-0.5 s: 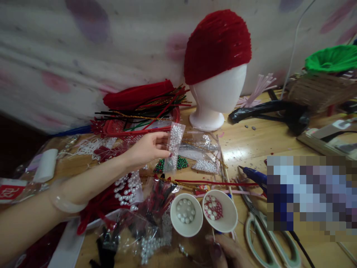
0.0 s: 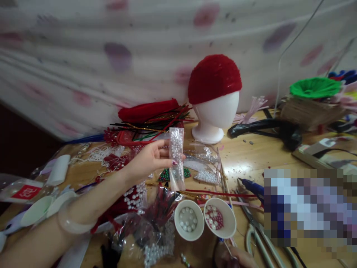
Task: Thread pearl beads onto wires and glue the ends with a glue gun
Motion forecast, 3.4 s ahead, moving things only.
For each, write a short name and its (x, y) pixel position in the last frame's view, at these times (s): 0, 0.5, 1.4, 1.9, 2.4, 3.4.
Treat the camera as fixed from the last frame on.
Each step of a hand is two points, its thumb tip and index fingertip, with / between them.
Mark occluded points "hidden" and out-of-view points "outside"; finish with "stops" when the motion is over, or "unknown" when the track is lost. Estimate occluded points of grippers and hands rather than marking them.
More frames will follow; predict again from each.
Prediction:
clear plastic bag of white pearl beads: (177, 158) (160, 219) (142, 226) (166, 236) (196, 233) (147, 232)
thin pale beading wire: hidden (224, 242) (201, 258) hidden hidden hidden
left hand: (182, 166)/(179, 148) (167, 229)/(165, 192) (111, 225)/(107, 199) (136, 210)/(130, 188) (175, 201)/(171, 182) (94, 242)/(109, 197)

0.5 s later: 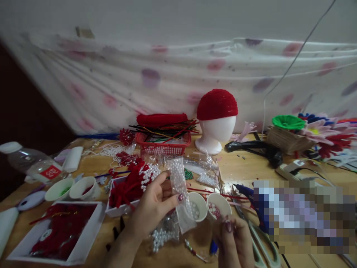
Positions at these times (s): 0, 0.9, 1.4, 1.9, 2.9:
clear plastic bag of white pearl beads: (181, 195) (169, 197) (185, 206) (206, 206) (169, 205)
thin pale beading wire: (224, 217) (212, 217) hidden hidden hidden
left hand: (188, 199)/(183, 178) (146, 194)/(142, 176) (164, 186)/(159, 171) (192, 183)/(187, 172) (144, 196)/(144, 175)
right hand: (226, 222)/(223, 228) (195, 206)/(192, 213) (201, 223)/(193, 236) unknown

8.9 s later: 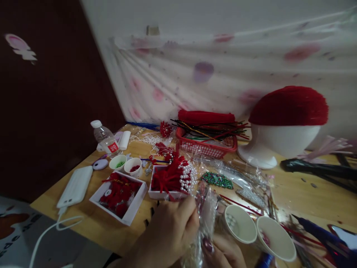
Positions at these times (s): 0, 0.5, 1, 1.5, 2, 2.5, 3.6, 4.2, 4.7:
clear plastic bag of white pearl beads: (203, 229) (200, 250) (203, 258) (208, 262) (203, 255) (189, 241) (192, 231) (198, 236) (197, 234)
left hand: (190, 211)/(193, 228) (191, 212)/(191, 229) (200, 220)/(197, 240) (201, 220)/(199, 243) (193, 203)/(187, 223) (186, 187)/(176, 192) (174, 225)/(175, 205) (192, 213)/(197, 212) (193, 239)/(200, 246)

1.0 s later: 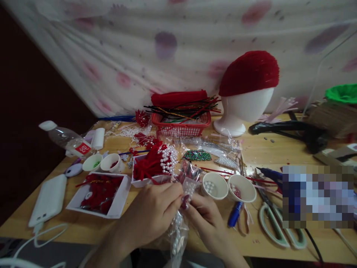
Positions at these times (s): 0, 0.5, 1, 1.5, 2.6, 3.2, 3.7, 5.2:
clear plastic bag of white pearl beads: (181, 222) (183, 224) (180, 220) (165, 213) (168, 204) (175, 206) (178, 205) (184, 194)
left hand: (176, 193)/(175, 210) (176, 192)/(175, 211) (167, 181)/(164, 199) (158, 167)/(150, 175) (147, 205)/(147, 187) (163, 189)/(170, 186) (174, 210)/(181, 213) (187, 169)/(186, 180)
right hand: (178, 201)/(177, 218) (184, 208)/(176, 209) (193, 214)/(178, 216) (187, 208)/(176, 215) (179, 196)/(177, 201) (174, 219)/(166, 220) (188, 203)/(184, 221) (207, 212)/(205, 230)

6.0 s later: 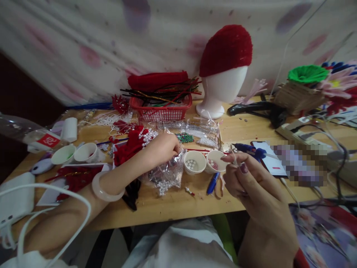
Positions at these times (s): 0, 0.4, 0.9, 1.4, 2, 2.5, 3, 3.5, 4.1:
clear plastic bag of white pearl beads: (166, 173) (170, 167) (170, 167) (170, 167) (170, 167) (170, 167) (171, 169) (172, 170) (161, 189)
thin pale beading wire: (233, 155) (229, 154) (240, 165) (248, 168) (240, 165) (201, 178) (190, 176) (184, 182) (179, 186)
left hand: (173, 152)/(178, 157) (190, 172)/(192, 178) (187, 193)/(191, 179) (183, 192)/(183, 177) (185, 191)/(191, 181) (164, 183)/(167, 186) (161, 160)/(167, 161) (158, 159)/(159, 167) (132, 149)/(130, 170)
right hand: (237, 162)/(223, 161) (232, 156)/(225, 166) (244, 166)/(237, 178) (252, 166)/(244, 176) (242, 164)/(234, 170) (208, 178)/(202, 188) (197, 175)/(192, 189) (187, 183)/(185, 192) (182, 185)/(175, 194)

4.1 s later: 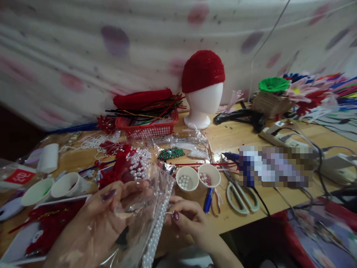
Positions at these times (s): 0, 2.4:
clear plastic bag of white pearl beads: (150, 223) (166, 196)
thin pale beading wire: (170, 214) (188, 206)
left hand: (113, 183)/(113, 207) (156, 207)/(157, 192)
right hand: (172, 213)/(167, 224) (193, 205)/(185, 213)

